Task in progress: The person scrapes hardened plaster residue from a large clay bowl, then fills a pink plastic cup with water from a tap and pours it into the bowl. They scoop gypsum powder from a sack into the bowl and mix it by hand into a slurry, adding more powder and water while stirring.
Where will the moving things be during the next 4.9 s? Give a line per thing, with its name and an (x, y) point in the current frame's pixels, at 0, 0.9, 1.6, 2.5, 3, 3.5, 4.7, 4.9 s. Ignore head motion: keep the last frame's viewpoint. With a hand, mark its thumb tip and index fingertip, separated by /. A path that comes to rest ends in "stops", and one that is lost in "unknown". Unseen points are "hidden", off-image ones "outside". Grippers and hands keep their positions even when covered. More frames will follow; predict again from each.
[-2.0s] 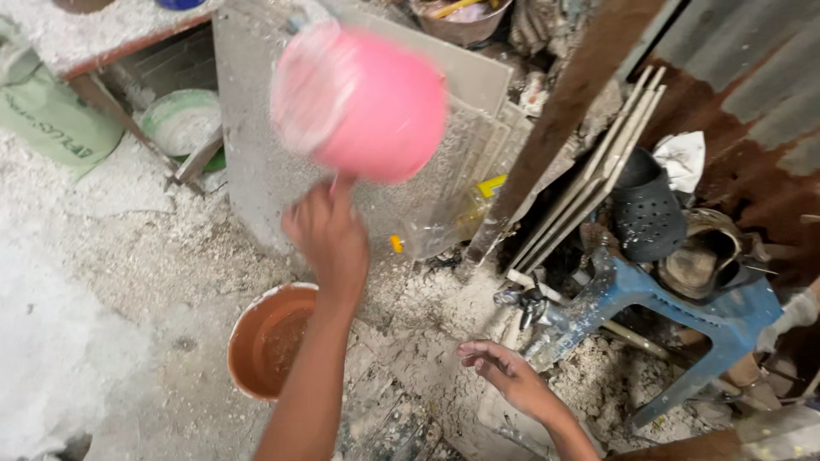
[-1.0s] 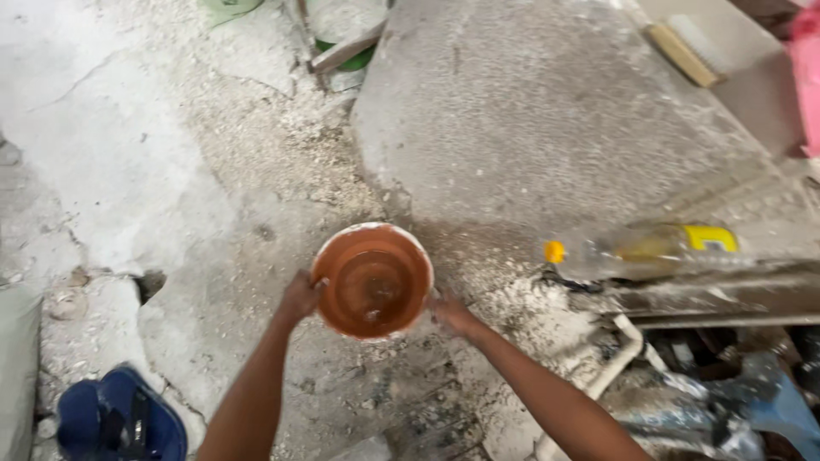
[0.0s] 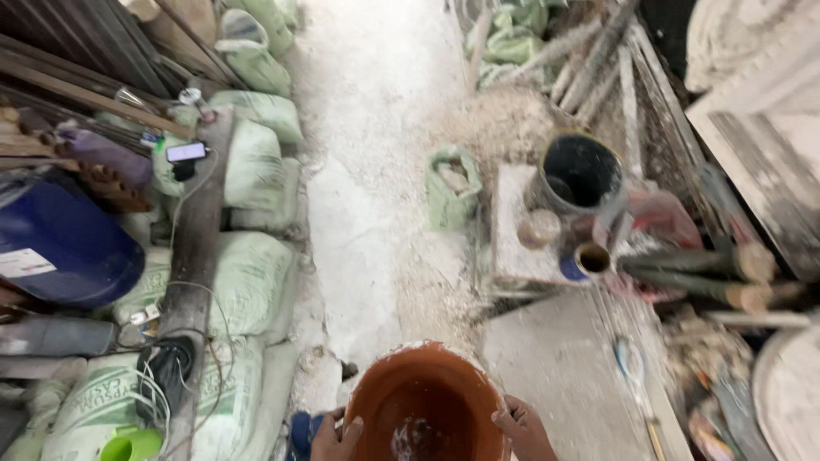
orange clay-colored bowl: (425, 412) (396, 73) outside outside outside outside outside outside
left hand: (363, 412)/(348, 404) (352, 50)/(352, 58) outside outside outside outside outside outside
right hand: (493, 409)/(486, 407) (448, 95)/(449, 102) outside outside outside outside outside outside

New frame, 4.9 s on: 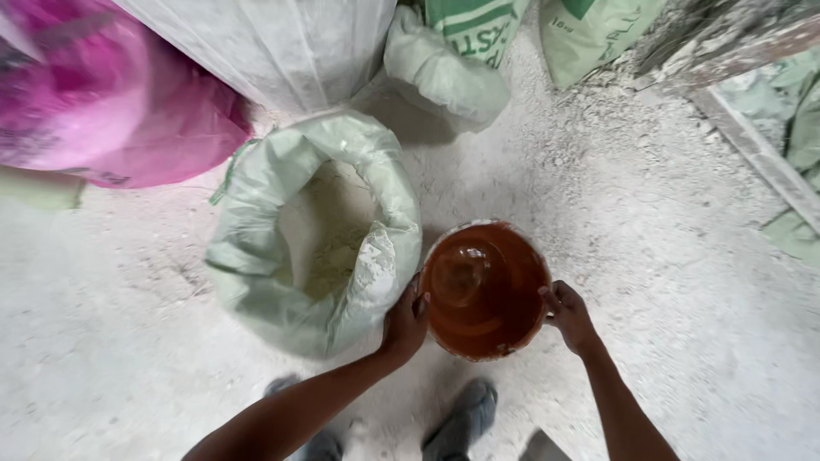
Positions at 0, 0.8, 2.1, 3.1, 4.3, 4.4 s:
left hand: (429, 292)/(421, 269) (315, 221)/(270, 182) (321, 235)/(295, 178) (330, 252)/(321, 191) (299, 252)/(312, 186) (306, 241)/(315, 176)
right hand: (539, 282)/(542, 296) (385, 247)/(387, 235) (342, 264)/(349, 241) (497, 248)/(496, 231) (329, 236)/(323, 214) (327, 260)/(319, 240)

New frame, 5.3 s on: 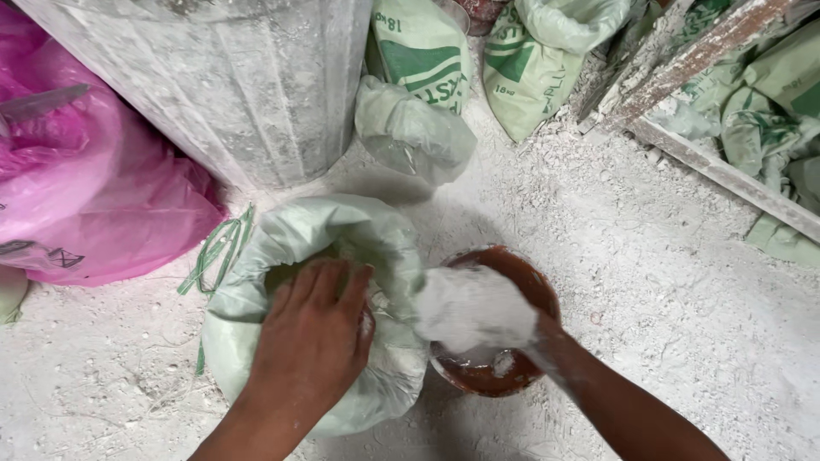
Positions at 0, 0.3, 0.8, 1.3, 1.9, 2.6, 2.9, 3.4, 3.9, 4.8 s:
left hand: (364, 316)/(365, 269) (378, 312)/(374, 270) (268, 284)/(268, 221) (261, 280)/(269, 211) (289, 269)/(283, 203) (384, 305)/(377, 258) (351, 293)/(338, 243) (265, 288)/(280, 222) (266, 278)/(280, 213) (321, 269)/(313, 220)
right hand: (466, 297)/(453, 287) (497, 293)/(484, 287) (382, 298)/(374, 281) (328, 274)/(326, 260) (325, 346)/(315, 331) (481, 303)/(469, 288) (494, 303)/(480, 288) (307, 278)/(304, 245) (303, 316)/(302, 285) (339, 320)/(339, 291)

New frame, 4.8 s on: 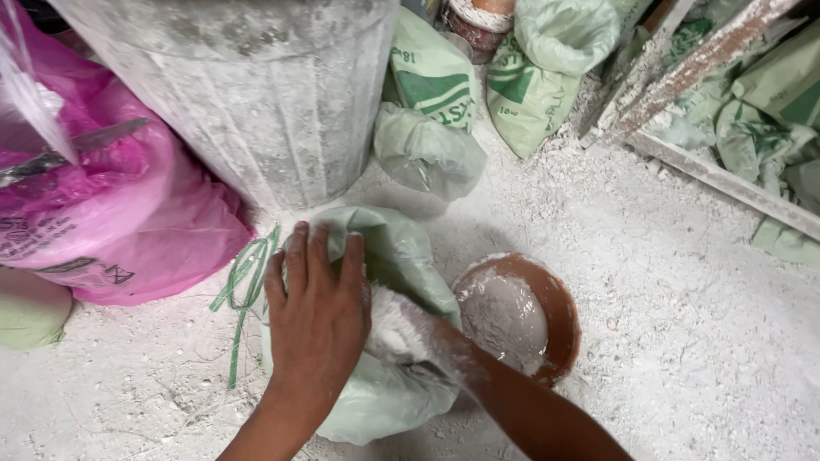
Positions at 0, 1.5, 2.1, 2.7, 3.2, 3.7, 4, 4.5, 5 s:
orange clay-colored bowl: (514, 323) (514, 323) (514, 323) (514, 323) (506, 329) outside outside outside outside
left hand: (358, 279)/(351, 234) (443, 431)/(443, 395) outside/(397, 424) (456, 417)/(445, 375) (469, 355)/(458, 367) (681, 393)/(665, 408) outside outside outside
right hand: (365, 333)/(362, 306) (463, 296)/(463, 271) (339, 343)/(340, 323) (516, 295)/(506, 299) (529, 300)/(541, 309) outside outside outside outside

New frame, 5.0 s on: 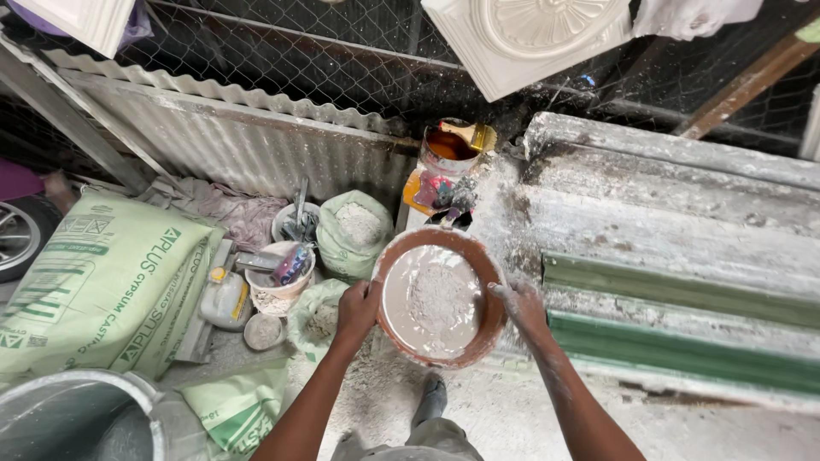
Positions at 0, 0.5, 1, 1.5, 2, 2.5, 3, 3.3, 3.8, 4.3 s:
orange clay-colored bowl: (438, 297) (434, 298) (450, 265) (450, 265) (450, 265) hidden hidden hidden hidden hidden
left hand: (378, 279)/(372, 298) (364, 294)/(365, 307) (334, 379)/(343, 383) outside outside outside (202, 439)/(167, 456) (190, 459)/(188, 458) outside outside
right hand: (494, 286)/(493, 280) (491, 289)/(500, 274) (403, 300)/(397, 284) (323, 424)/(313, 411) (251, 460)/(244, 455) (159, 448)/(143, 448) (200, 442)/(187, 441) (194, 444)/(182, 441) (172, 444)/(167, 443) (185, 437)/(182, 433)

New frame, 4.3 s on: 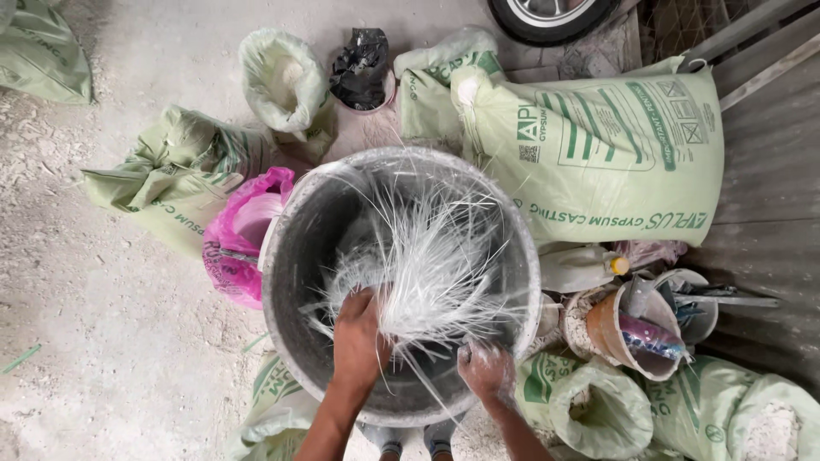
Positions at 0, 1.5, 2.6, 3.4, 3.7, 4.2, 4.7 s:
bunch of white fiberglass strands: (416, 288) (404, 315) (408, 313) (410, 270) (419, 267) (436, 272) hidden
left hand: (392, 320)/(392, 286) (388, 330)/(388, 297) (379, 314)/(391, 297) (398, 247)/(412, 233) (448, 261)/(454, 234) (491, 251)/(490, 196) (502, 402)/(479, 354)
right hand: (466, 347)/(467, 340) (469, 362)/(470, 354) (462, 350)/(463, 341) (522, 383)/(519, 371) (604, 459)/(591, 440) outside outside

